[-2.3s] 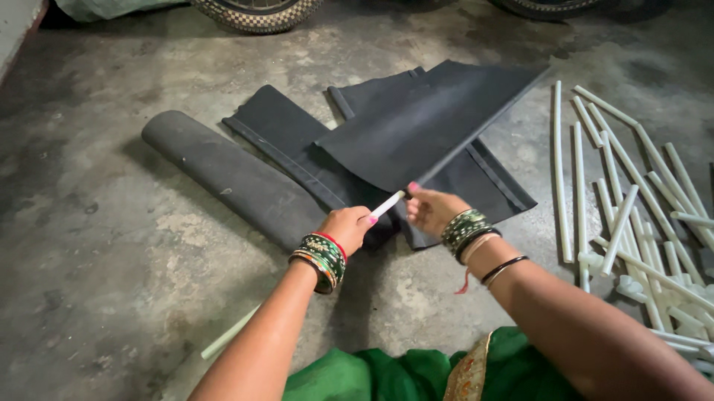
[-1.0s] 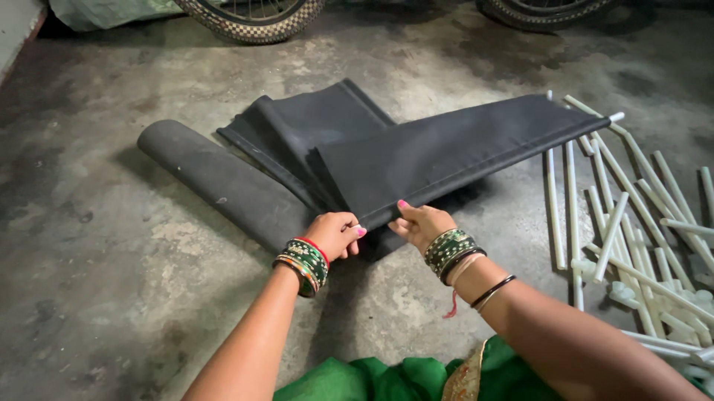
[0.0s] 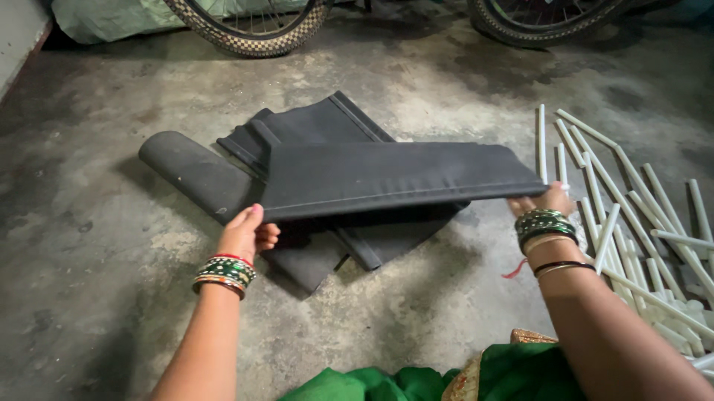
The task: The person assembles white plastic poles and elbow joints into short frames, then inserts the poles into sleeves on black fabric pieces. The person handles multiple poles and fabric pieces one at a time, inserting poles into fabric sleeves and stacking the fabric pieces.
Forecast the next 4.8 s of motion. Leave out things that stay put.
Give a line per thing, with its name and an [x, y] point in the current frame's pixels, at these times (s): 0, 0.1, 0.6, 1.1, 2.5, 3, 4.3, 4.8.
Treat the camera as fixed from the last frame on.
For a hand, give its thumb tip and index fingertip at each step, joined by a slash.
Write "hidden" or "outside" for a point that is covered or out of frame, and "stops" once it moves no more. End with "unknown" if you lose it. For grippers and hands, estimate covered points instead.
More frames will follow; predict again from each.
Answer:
black fabric piece with sleeves: [393, 178] [388, 179] [383, 172] [388, 169] [372, 246] [353, 220] [395, 226] [395, 226]
long white plastic pole: [404, 202] [396, 203] [382, 198] [385, 183] [374, 236] [325, 191] [403, 220] [403, 220]
long white plastic pole: [542, 169] [542, 169] [542, 169] [542, 169] [542, 169] [542, 169] [407, 165] [278, 229]
left hand: [257, 206]/[267, 212] [244, 205]/[254, 213] [243, 195]/[238, 193] [239, 174]/[220, 161] [217, 208]/[217, 201] [277, 220]/[257, 215] [396, 235]/[379, 203] [274, 232]/[269, 238]
right hand: [554, 183]/[539, 179] [559, 187]/[563, 188] [532, 190]/[530, 187] [552, 189]/[551, 187] [585, 169]/[562, 168] [490, 207]/[487, 207] [370, 293]/[370, 275] [379, 265]/[368, 265]

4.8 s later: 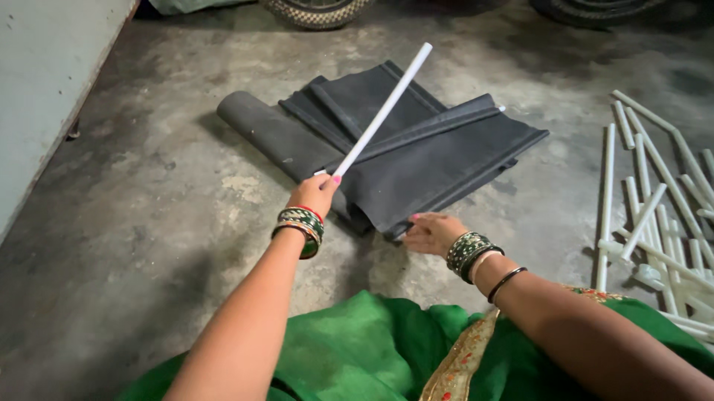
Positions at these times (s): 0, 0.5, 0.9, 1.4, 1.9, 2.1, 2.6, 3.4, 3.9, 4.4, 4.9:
black fabric piece with sleeves: [435, 167] [463, 150] [480, 142] [475, 142] [477, 141] [478, 141] [478, 140] [494, 138] [492, 134] [496, 132] [499, 131]
long white plastic pole: [355, 153] [376, 169] [369, 208] [333, 213] [334, 214] [334, 214] [341, 214] [384, 225] [394, 233] [389, 231] [388, 226]
left hand: [338, 177]/[332, 183] [348, 192]/[348, 192] [333, 222]/[343, 219] [298, 229]/[308, 227] [299, 228]/[311, 227] [300, 227]/[312, 228] [315, 223]/[326, 229] [376, 234]/[383, 240] [407, 234]/[407, 240] [399, 233]/[405, 235] [396, 232]/[403, 235]
right hand: [422, 217]/[412, 219] [469, 190]/[461, 185] [508, 182]/[501, 176] [511, 183]/[505, 179] [509, 181]/[504, 174] [505, 178]/[501, 171] [502, 181]/[511, 185] [542, 185]/[533, 187] [468, 199]/[464, 197] [521, 178]/[513, 181] [519, 184]/[519, 181]

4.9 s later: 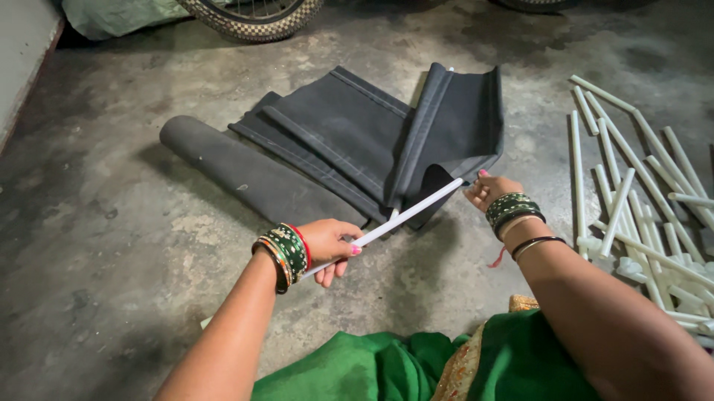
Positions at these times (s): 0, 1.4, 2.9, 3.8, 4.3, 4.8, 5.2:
black fabric piece with sleeves: [452, 129] [430, 166] [393, 176] [408, 169] [406, 175] [341, 176] [83, 188]
long white plastic pole: [421, 141] [421, 141] [421, 141] [391, 110] [386, 160] [303, 193] [29, 218]
long white plastic pole: [340, 252] [381, 223] [406, 205] [411, 195] [393, 199] [327, 196] [103, 209]
left hand: [356, 249]/[365, 251] [363, 233]/[361, 242] [286, 217]/[288, 213] [331, 171]/[333, 161] [341, 218]/[341, 202] [276, 222]/[268, 199] [119, 256]/[86, 251]
right hand: [480, 177]/[480, 175] [423, 205]/[424, 208] [448, 186]/[443, 187] [438, 176]/[430, 188] [435, 174]/[422, 181] [385, 198]/[374, 194] [294, 219]/[297, 213]

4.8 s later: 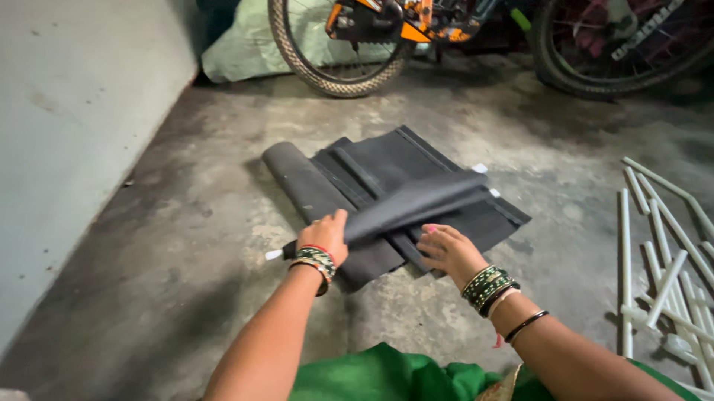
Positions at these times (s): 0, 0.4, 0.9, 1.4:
black fabric piece with sleeves: [402, 208] [215, 195] [179, 225] [205, 237]
long white plastic pole: [390, 208] [204, 204] [172, 232] [198, 238]
long white plastic pole: [387, 224] [220, 212] [198, 234] [220, 238]
left hand: [342, 241]/[338, 221] [222, 250]/[200, 243] [206, 272]/[183, 270] [253, 222]/[234, 200]
right hand: [435, 230]/[425, 228] [363, 236]/[362, 234] [353, 246]/[352, 240] [371, 240]/[372, 236]

